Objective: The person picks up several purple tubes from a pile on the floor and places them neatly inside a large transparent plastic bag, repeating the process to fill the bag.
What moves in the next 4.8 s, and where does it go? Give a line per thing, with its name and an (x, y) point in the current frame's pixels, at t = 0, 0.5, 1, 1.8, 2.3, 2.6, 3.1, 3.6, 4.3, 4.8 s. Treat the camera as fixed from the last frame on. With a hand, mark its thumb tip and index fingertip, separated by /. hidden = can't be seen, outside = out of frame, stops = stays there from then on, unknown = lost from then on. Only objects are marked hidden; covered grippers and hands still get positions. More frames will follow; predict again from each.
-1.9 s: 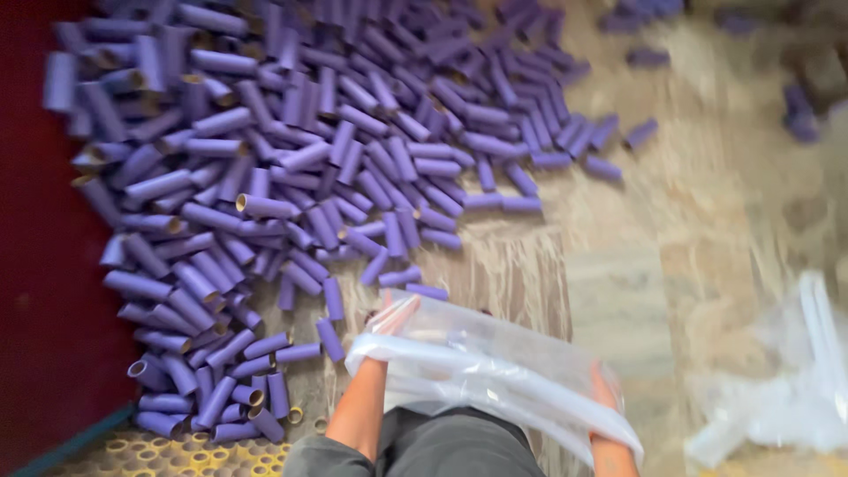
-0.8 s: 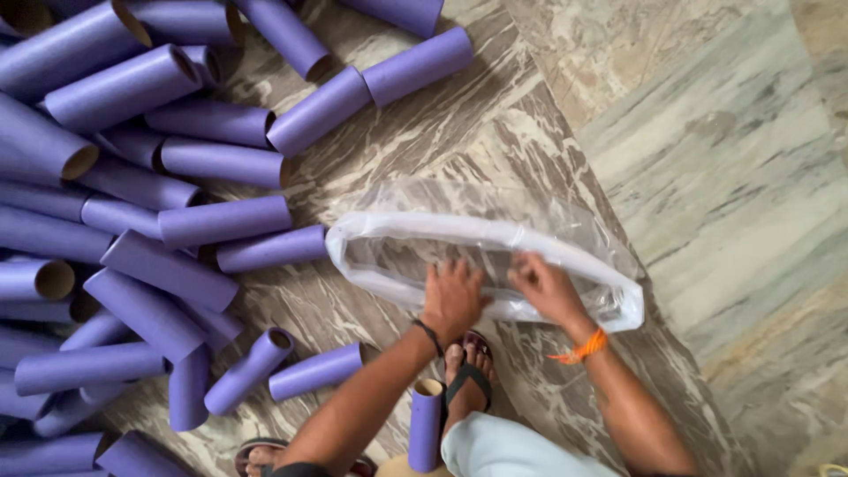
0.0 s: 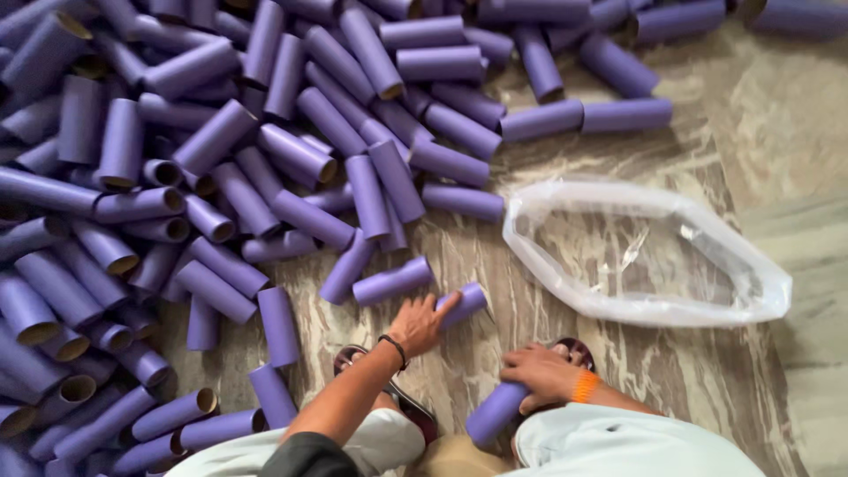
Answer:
bunch of purple tubes: (460, 306) (375, 303) (407, 290) (434, 293) (344, 280) (334, 238) (342, 308) (354, 221) (332, 269) (500, 264)
bunch of purple tubes: (496, 412) (510, 146) (421, 154) (484, 174) (494, 209) (498, 209) (440, 200) (409, 128) (431, 226) (684, 260)
left hand: (435, 328)/(453, 291) (329, 343)/(352, 304) (376, 304)/(373, 292) (394, 308)/(389, 295) (310, 287)/(305, 265) (300, 241)/(308, 225) (305, 323)/(312, 308) (329, 223)/(337, 210) (339, 283)/(354, 277) (480, 288)/(505, 277)
right hand: (526, 406)/(506, 372) (499, 218)/(485, 189) (434, 170)/(434, 147) (499, 174)/(492, 167) (509, 222)/(502, 211) (511, 224)/(498, 216) (462, 217)/(450, 211) (407, 187)/(415, 161) (437, 247)/(415, 235) (713, 300)/(728, 275)

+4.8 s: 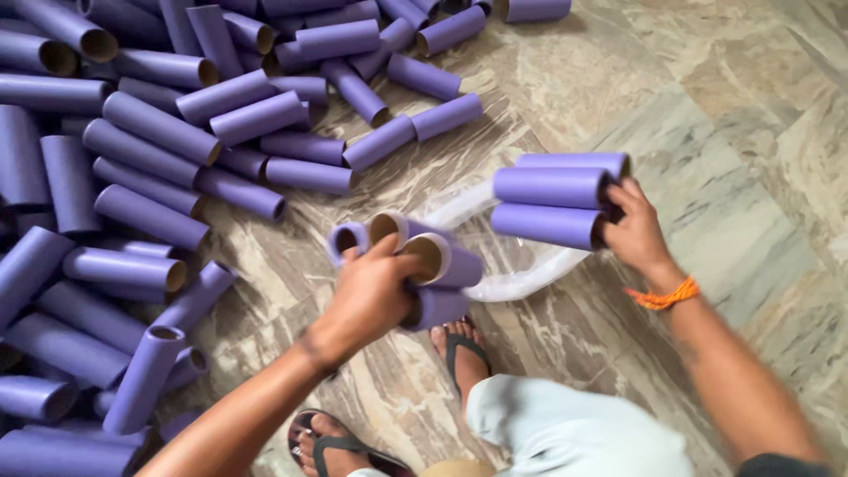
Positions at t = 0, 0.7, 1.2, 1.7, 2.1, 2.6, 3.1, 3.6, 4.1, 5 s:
transparent plastic bag: (501, 252) (501, 252) (516, 250) (509, 238) (506, 231) (491, 219) (457, 233) (454, 237) (450, 238) (393, 206)
bunch of purple tubes: (413, 265) (359, 216) stops
bunch of purple tubes: (559, 199) (574, 159) (574, 159) (574, 159) (574, 159) (574, 159) (493, 206) (502, 213) (490, 225) (388, 248)
left hand: (404, 295)/(424, 274) (519, 300)/(519, 273) (435, 179)/(429, 212) (441, 186)/(422, 190) (428, 212)/(408, 201) (360, 198)/(357, 185) (364, 196)/(357, 188) (352, 200)/(349, 191) (321, 230)/(312, 219) outside
right hand: (594, 222)/(594, 197) (568, 279)/(572, 261) (594, 170)/(596, 178) (578, 162)/(593, 161) (600, 199)/(611, 189) (633, 178)/(641, 171) (495, 222)/(513, 184) (452, 223)/(472, 179) (466, 225)/(477, 200) (296, 404)/(239, 401)

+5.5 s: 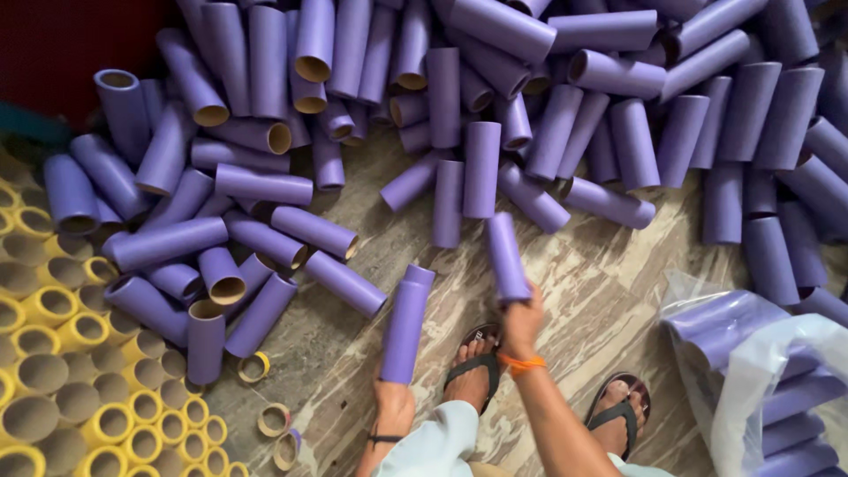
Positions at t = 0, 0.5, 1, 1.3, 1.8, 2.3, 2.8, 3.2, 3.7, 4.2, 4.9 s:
transparent plastic bag: (762, 378) (762, 378) (762, 378) (762, 378) (762, 378) (762, 378) (762, 378) (762, 378) (762, 378) (762, 378) outside
bunch of purple tubes: (405, 325) (369, 268) (406, 288) (442, 214) (448, 215) (453, 199) (487, 213) (566, 288) outside outside outside
bunch of purple tubes: (506, 257) (485, 161) (481, 156) (562, 230) (604, 223) (713, 204) (679, 214) (669, 335) outside outside outside
left hand: (385, 352)/(384, 341) (366, 297)/(374, 286) (386, 313)/(390, 301) (416, 243)/(422, 234) (411, 229)/(421, 221) (419, 206)/(421, 189) (450, 229)/(465, 211) (562, 307)/(581, 304) outside outside outside
right hand: (509, 294)/(519, 274) (485, 204)/(478, 206) (508, 203)/(490, 198) (585, 244)/(578, 231) (643, 240)/(632, 228) (728, 230)/(735, 213) (695, 251)/(707, 234) (695, 368)/(684, 348) outside outside outside

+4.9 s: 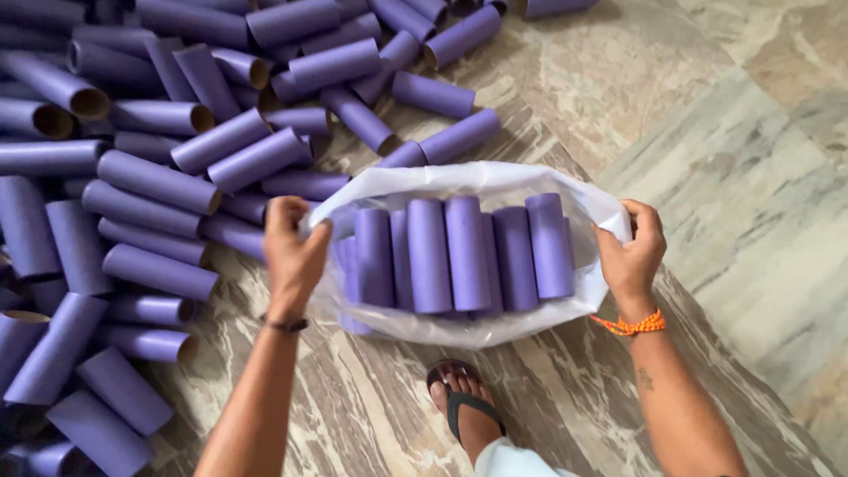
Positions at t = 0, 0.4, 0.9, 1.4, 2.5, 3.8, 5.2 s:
transparent plastic bag: (464, 254) (467, 264) (473, 286) (467, 289) (454, 301) outside outside
bunch of purple tubes: (417, 256) (417, 256) (417, 256) (416, 280) (288, 390) stops
bunch of purple tubes: (527, 252) (527, 252) (526, 272) (516, 282) stops
left hand: (330, 232)/(311, 220) (306, 276)/(285, 252) (561, 339)/(569, 317) (434, 322)/(460, 292) (313, 320)/(306, 299) outside outside
right hand: (594, 224)/(613, 211) (631, 257)/(630, 244) (619, 281)/(616, 268) (602, 279)/(600, 269) (605, 264)/(599, 245) unknown

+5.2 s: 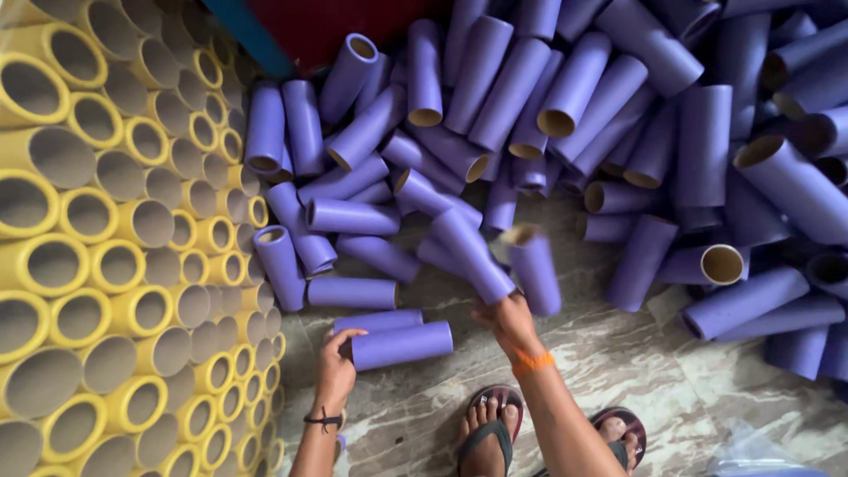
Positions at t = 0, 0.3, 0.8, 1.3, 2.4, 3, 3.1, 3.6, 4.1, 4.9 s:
transparent plastic bag: (768, 457) (768, 457) (768, 457) (768, 457) (768, 457) (768, 457) (768, 457) (768, 457) (768, 457) outside
bunch of purple tubes: (395, 339) (379, 346) (421, 314) (510, 103) (540, 147) (501, 378) (537, 401) outside outside outside
bunch of purple tubes: (490, 262) (563, 347) (610, 325) (631, 260) (667, 144) (639, 442) outside outside outside outside
left hand: (357, 349)/(362, 338) (333, 347)/(318, 311) (380, 316)/(382, 297) (473, 155)/(463, 137) (504, 181)/(499, 160) (509, 389)/(519, 384) (528, 403)/(543, 396) outside outside outside
right hand: (493, 288)/(489, 286) (610, 348)/(609, 336) (617, 299)/(622, 242) (674, 276)/(665, 250) (627, 206)/(653, 183) (638, 462)/(622, 452) outside outside outside outside

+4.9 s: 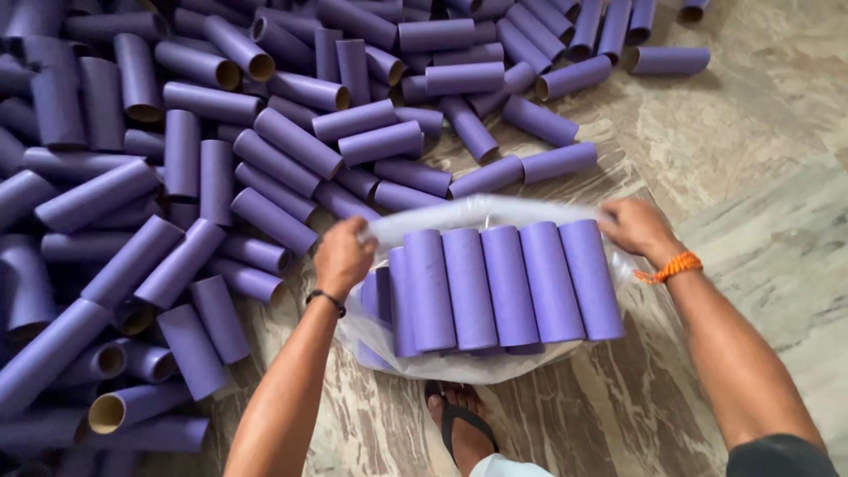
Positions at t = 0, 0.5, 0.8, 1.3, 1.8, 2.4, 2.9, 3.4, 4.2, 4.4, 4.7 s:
transparent plastic bag: (477, 289) (483, 302) (490, 280) (511, 292) (554, 279) (542, 272) (555, 273) (542, 235) stops
bunch of purple tubes: (440, 291) (440, 291) (440, 291) (440, 291) (445, 302) (428, 296) (423, 306) stops
bunch of purple tubes: (554, 284) (554, 284) (554, 284) (554, 284) (554, 284) (554, 284) (572, 278) (600, 225) stops
bunch of purple tubes: hidden hidden hidden hidden (214, 389) (214, 389) (214, 389) (214, 389) outside (112, 472) outside
bunch of purple tubes: hidden hidden hidden hidden (235, 351) (235, 351) (235, 351) (235, 351) (238, 310) (232, 304) (218, 432)
left hand: (376, 238)/(366, 227) (377, 363)/(360, 318) (307, 336)/(313, 311) (312, 322)/(323, 313) (390, 359)/(371, 305) (344, 349)/(345, 312) (353, 345)/(345, 299) (292, 415)/(266, 365) outside outside outside
right hand: (597, 223)/(601, 213) (615, 304)/(618, 288) (671, 286)/(669, 266) (775, 258)/(768, 238) (471, 374)/(437, 314) (387, 375)/(381, 348) (503, 365)/(465, 315) (342, 388)/(336, 374) (263, 329)/(262, 325) (256, 328)/(255, 330) (244, 398)/(240, 388)

